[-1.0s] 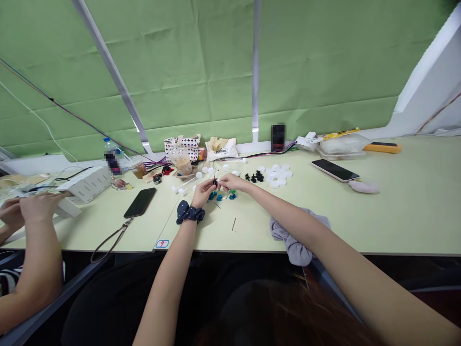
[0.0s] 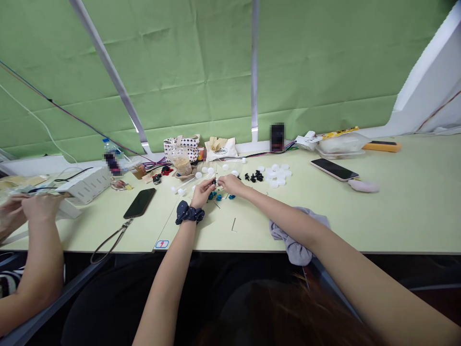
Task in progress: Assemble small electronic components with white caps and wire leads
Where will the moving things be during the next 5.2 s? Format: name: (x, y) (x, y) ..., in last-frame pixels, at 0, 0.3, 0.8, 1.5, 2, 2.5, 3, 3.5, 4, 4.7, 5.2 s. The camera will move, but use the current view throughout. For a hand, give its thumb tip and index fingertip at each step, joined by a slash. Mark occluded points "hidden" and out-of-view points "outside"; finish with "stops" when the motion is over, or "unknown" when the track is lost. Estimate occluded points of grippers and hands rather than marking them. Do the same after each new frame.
left hand: (216, 186)/(217, 178) (218, 189)/(219, 180) (219, 189)/(219, 180) (218, 189)/(219, 181) (218, 188)/(218, 181) (219, 189)/(219, 181) (218, 188)/(219, 182) (216, 187)/(216, 182) (218, 190)/(221, 184) (233, 200)/(232, 194) (235, 230)/(238, 215)
right hand: (220, 183)/(220, 186) (220, 184)/(220, 184) (220, 186)/(222, 185) (222, 185)/(224, 184) (221, 184)/(220, 186) (222, 186)/(223, 185) (222, 185)/(220, 183) (238, 184)/(236, 183) (222, 177)/(225, 180) (219, 179)/(220, 180) (208, 192)/(210, 192)

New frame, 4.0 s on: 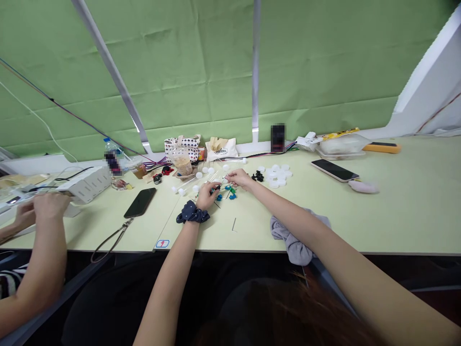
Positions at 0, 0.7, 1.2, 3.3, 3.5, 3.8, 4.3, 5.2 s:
left hand: (218, 190)/(222, 184) (233, 200)/(232, 194) (235, 230)/(239, 215) (206, 198)/(201, 199) (205, 201)/(203, 198) (195, 198)/(196, 199) (195, 189)/(195, 187) (207, 195)/(204, 196)
right hand: (222, 177)/(225, 180) (220, 179)/(220, 180) (209, 192)/(210, 192) (215, 182)/(216, 186) (222, 184)/(223, 189) (224, 187)/(227, 191) (218, 184)/(219, 189) (214, 187)/(215, 193)

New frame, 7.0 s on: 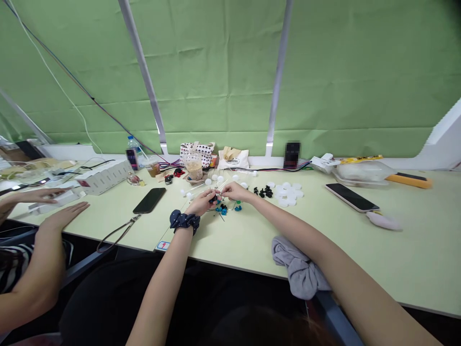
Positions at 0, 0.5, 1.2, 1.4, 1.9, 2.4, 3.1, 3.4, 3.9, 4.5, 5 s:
left hand: (218, 193)/(220, 193) (220, 201)/(222, 196) (219, 200)/(221, 195) (218, 199)/(220, 196) (218, 201)/(221, 196) (221, 202)/(222, 197) (223, 206)/(222, 199) (218, 195)/(218, 196) (211, 192)/(210, 194) (218, 198)/(221, 194) (217, 197)/(221, 194)

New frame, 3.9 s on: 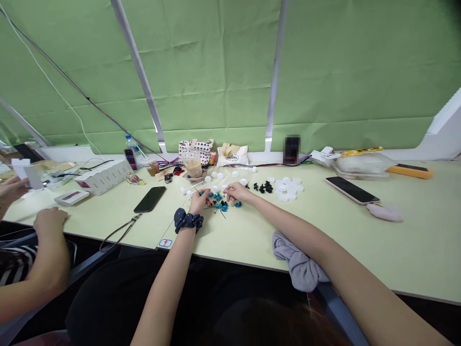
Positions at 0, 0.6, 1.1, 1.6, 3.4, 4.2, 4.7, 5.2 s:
blue component with wire leads: (210, 195) (215, 193) (217, 193) (220, 195) stops
left hand: (211, 189)/(210, 191) (218, 195)/(221, 191) (217, 194)/(221, 191) (221, 197)/(225, 192) stops

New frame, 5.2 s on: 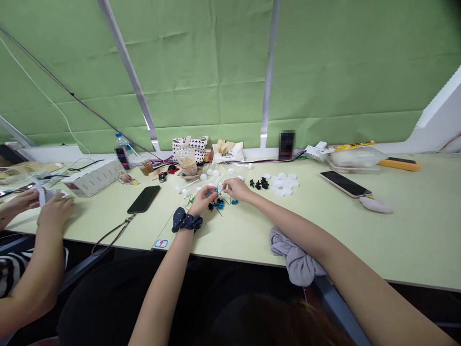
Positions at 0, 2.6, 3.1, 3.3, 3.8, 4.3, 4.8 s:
left hand: (218, 193)/(218, 190) (181, 192)/(183, 189) unknown

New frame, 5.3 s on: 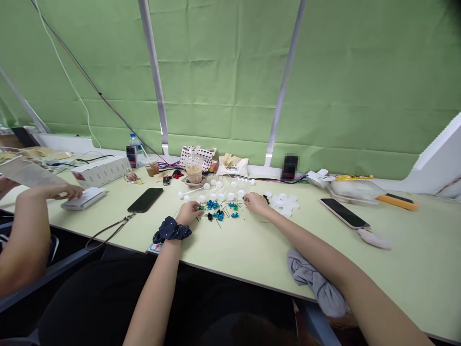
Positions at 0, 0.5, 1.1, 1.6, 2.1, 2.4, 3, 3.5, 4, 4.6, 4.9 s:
left hand: (205, 211)/(202, 208) (212, 206)/(209, 200) (237, 221)/(235, 206) (244, 216)/(241, 205) (231, 214)/(231, 210) (231, 216)/(231, 212) (226, 200)/(224, 200) (223, 199)/(220, 195) (224, 199)/(222, 195) stops
right hand: (248, 203)/(246, 204) (257, 195)/(259, 192) (262, 198)/(265, 195) (269, 198)/(269, 195) (257, 205)/(252, 204) (257, 205)/(254, 205) (251, 211)/(250, 211) (264, 224)/(263, 221) (262, 212)/(260, 213) (262, 211)/(258, 210) (262, 211)/(257, 210)

